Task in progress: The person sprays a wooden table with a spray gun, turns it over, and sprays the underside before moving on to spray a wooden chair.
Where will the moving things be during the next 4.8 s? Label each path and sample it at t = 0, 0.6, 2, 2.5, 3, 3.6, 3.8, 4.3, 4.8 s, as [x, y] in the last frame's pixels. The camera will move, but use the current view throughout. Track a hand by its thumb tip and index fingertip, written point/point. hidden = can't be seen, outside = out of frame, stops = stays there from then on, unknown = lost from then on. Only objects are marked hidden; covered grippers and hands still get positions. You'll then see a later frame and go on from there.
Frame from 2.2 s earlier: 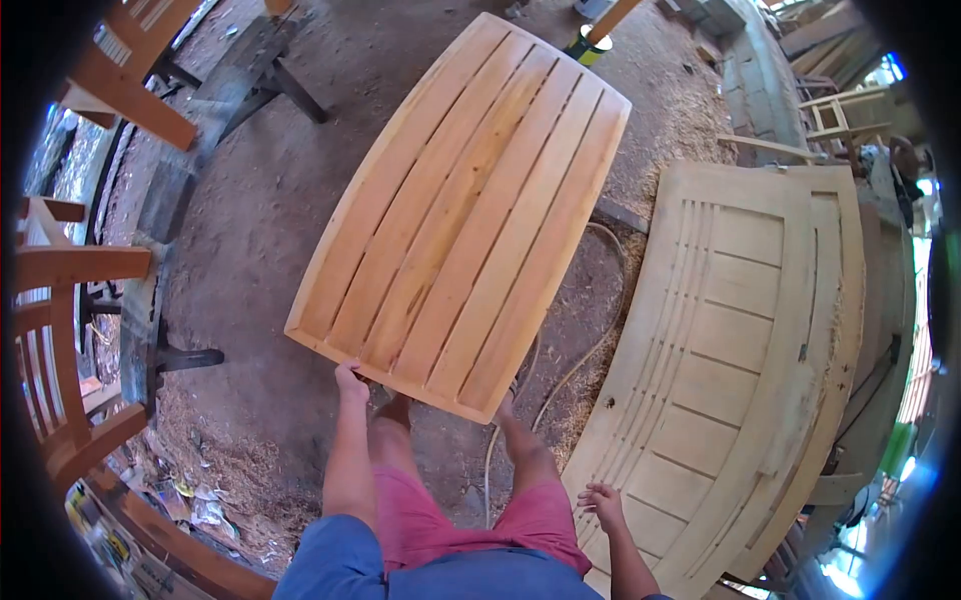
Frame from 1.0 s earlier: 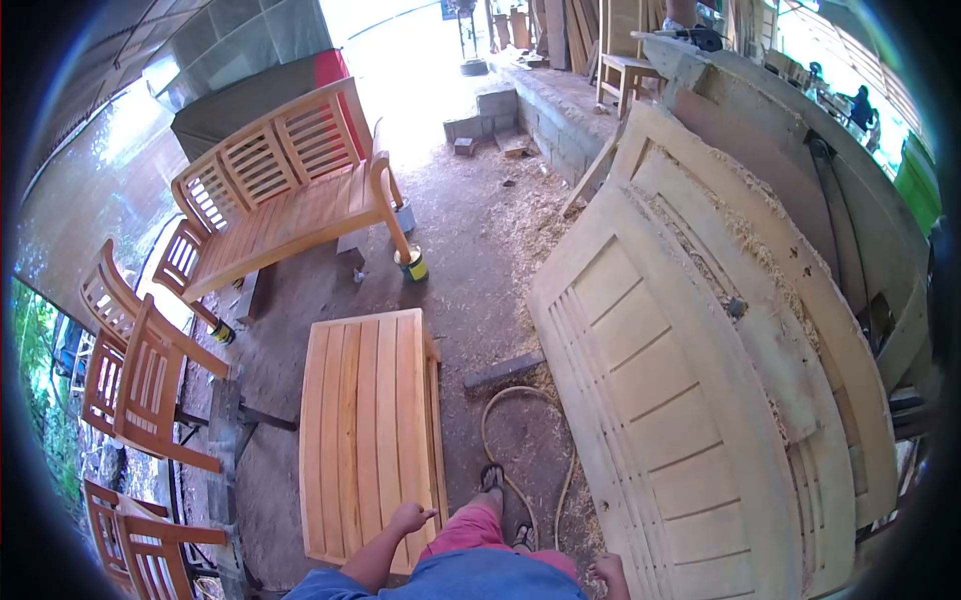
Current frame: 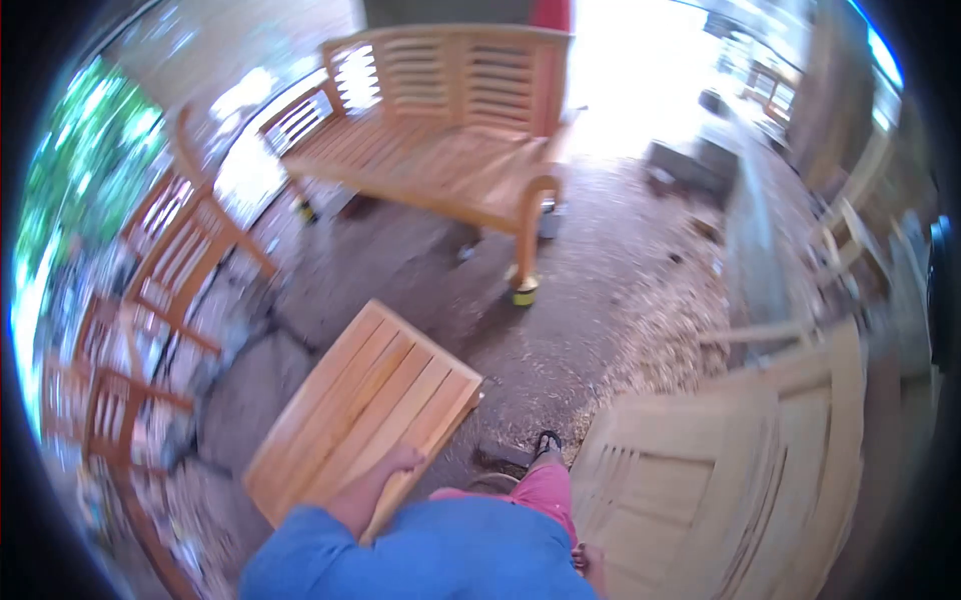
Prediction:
slatted wooden table: [365, 412] [365, 412] [360, 443] [318, 449] [274, 473] [262, 470] [260, 475] [246, 493] [243, 492]
left hand: [428, 458]/[413, 467] [425, 498]/[428, 507] [567, 450]/[578, 452] [467, 485]/[470, 484] [303, 502]/[293, 541] [265, 524]/[287, 564] [248, 539]/[272, 572] [233, 558]/[250, 591] [224, 563]/[240, 595]
right hand: [579, 545]/[574, 548] [596, 359]/[597, 366] [422, 334]/[426, 351] [349, 352]/[368, 370] [232, 436]/[238, 444] [178, 494]/[186, 495] [183, 501]/[190, 502] [210, 517]/[211, 514] [207, 523]/[211, 520]

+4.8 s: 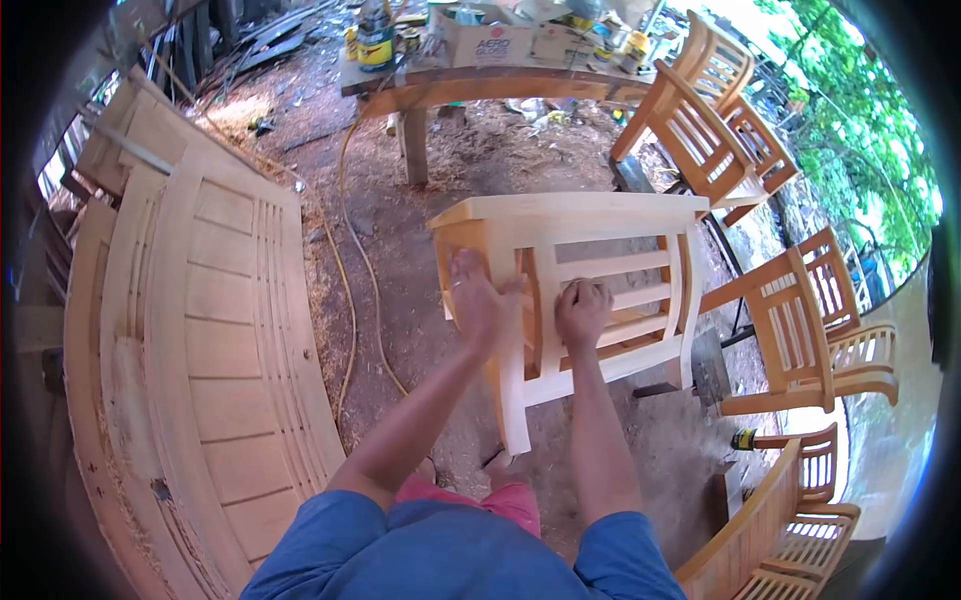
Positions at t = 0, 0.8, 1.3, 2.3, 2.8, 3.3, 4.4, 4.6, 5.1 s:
slatted wooden table: [571, 292] [604, 259] [599, 261] [581, 246] [559, 251] [572, 255] [497, 207] [510, 180] [514, 109]
left hand: [520, 279]/[469, 253] [567, 294]/[558, 262] [564, 295]/[564, 272] [548, 294]/[547, 274] [549, 302]/[546, 276] [549, 308]/[549, 283] [458, 173]/[460, 135] [455, 157]/[470, 121] [455, 136]/[497, 117]
right hand: [574, 286]/[574, 290] [612, 257]/[612, 266] [612, 257]/[614, 269] [609, 254]/[612, 258] [604, 249]/[606, 254] [603, 252]/[606, 262] [596, 258]/[593, 260] [598, 263]/[591, 263] [525, 160]/[540, 174]

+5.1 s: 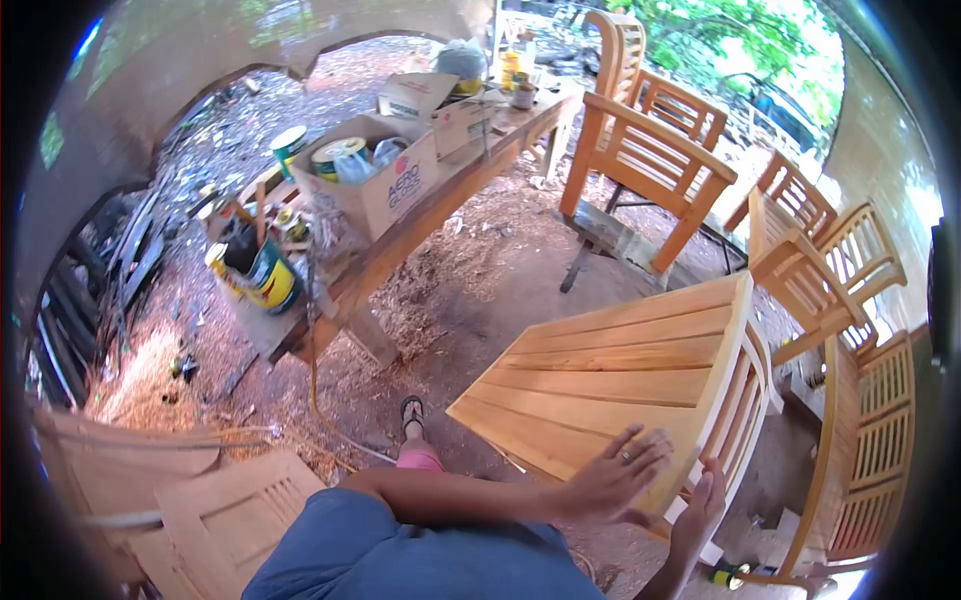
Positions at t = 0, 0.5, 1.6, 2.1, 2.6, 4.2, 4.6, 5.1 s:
slatted wooden table: [623, 382] [617, 401] hidden hidden [609, 444] hidden [602, 444] [606, 428]
small yellow tin can: hidden hidden [496, 94] [507, 93] [518, 92] hidden [482, 371] [482, 371]
left hand: [652, 520]/[666, 457] [636, 509]/[667, 463] unknown
right hand: [710, 475]/[709, 460] [675, 456]/[693, 457] unknown

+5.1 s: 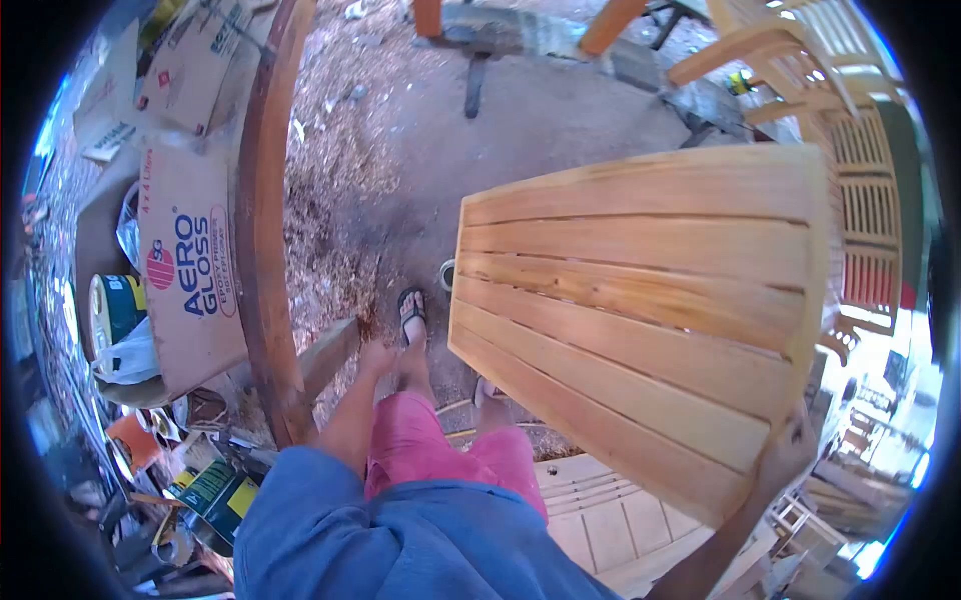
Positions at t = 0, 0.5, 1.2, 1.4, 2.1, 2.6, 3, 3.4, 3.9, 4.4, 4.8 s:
slatted wooden table: [638, 307] [629, 308] [689, 325] stops
metal spray gun with cup: [237, 447] [237, 447] [237, 447] [229, 434] outside [825, 544] [897, 457] hidden [928, 319] [872, 422] [832, 423]
yellow air hose: [455, 405] [422, 432] [370, 474] [352, 488] [558, 576] [631, 547] [721, 471] [736, 442] [788, 389] [791, 412] [794, 432]
left hand: [392, 350]/[386, 347] [399, 462]/[396, 459] [268, 449]/[263, 459] [251, 445]/[253, 452] outside [768, 571]/[779, 549] [651, 496]/[639, 486] [634, 476]/[626, 479] [715, 468]/[712, 469] [742, 479]/[735, 476] [782, 440]/[785, 428]
right hand: [798, 412]/[799, 401] [698, 508]/[723, 481] [477, 578]/[471, 553] [546, 590]/[544, 570] outside [787, 559]/[789, 551] [882, 479]/[882, 458] [913, 423]/[910, 407] [915, 345]/[908, 336] [862, 432]/[856, 430] [828, 435]/[825, 434]

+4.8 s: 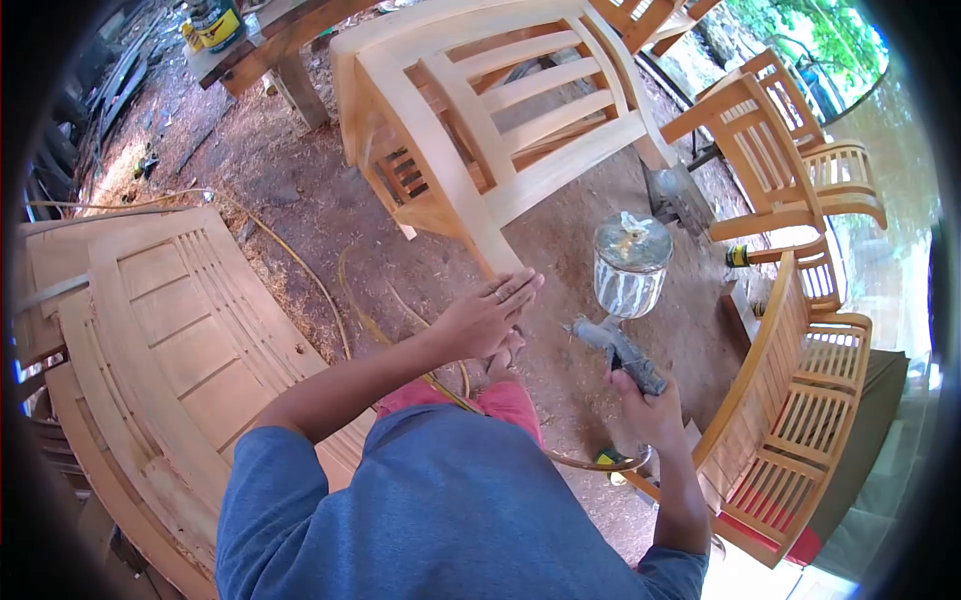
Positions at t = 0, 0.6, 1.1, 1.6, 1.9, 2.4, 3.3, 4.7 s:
metal spray gun with cup: [625, 307] [735, 215] [738, 183] [653, 178] [636, 154] [703, 125] [686, 95] outside
yellow air hose: [563, 460] [650, 344] [683, 315] [667, 336] [634, 341] [641, 292] [658, 377] [541, 388]
left hand: [519, 334]/[528, 282] [656, 197]/[656, 163] [655, 162]/[656, 136] [554, 213]/[545, 167] [544, 183]/[517, 130] [615, 102]/[610, 65] [540, 186]/[527, 178] [372, 383]/[366, 388]
right hand: [618, 376]/[612, 379] [721, 243]/[711, 257] [730, 210]/[722, 224] [666, 230]/[664, 239] [644, 208]/[641, 225] [696, 153]/[688, 171] [703, 168]/[686, 168] outside/[543, 30]

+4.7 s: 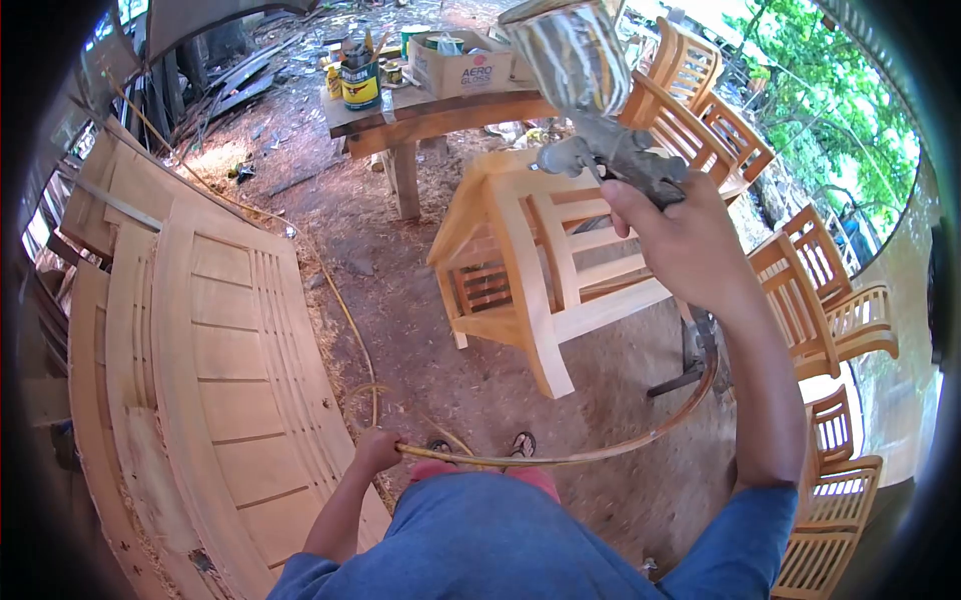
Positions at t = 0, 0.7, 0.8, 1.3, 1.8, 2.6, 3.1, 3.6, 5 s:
metal spray gun with cup: [598, 120] [725, 141] [746, 147] [808, 227] [751, 271] [820, 254] [780, 286] [800, 296] [812, 361]
yellow air hose: [571, 457] [640, 430] [652, 427] [665, 425] [632, 446] [674, 458] [631, 481] [617, 522] [680, 551]
left hand: [406, 443]/[398, 446] [445, 443]/[443, 441] [455, 442]/[451, 440] [459, 435]/[458, 435] [430, 433]/[420, 443] [478, 429]/[467, 437] [444, 445]/[444, 445] [446, 446]/[435, 453] [802, 478]/[816, 454]
right hand: [614, 180]/[631, 212] [730, 177]/[738, 205] [747, 184]/[755, 211] [795, 255]/[790, 275] [753, 327]/[742, 334] [810, 292]/[806, 315] [790, 348]/[772, 347] [803, 361]/[796, 384] [788, 456]/[790, 438]

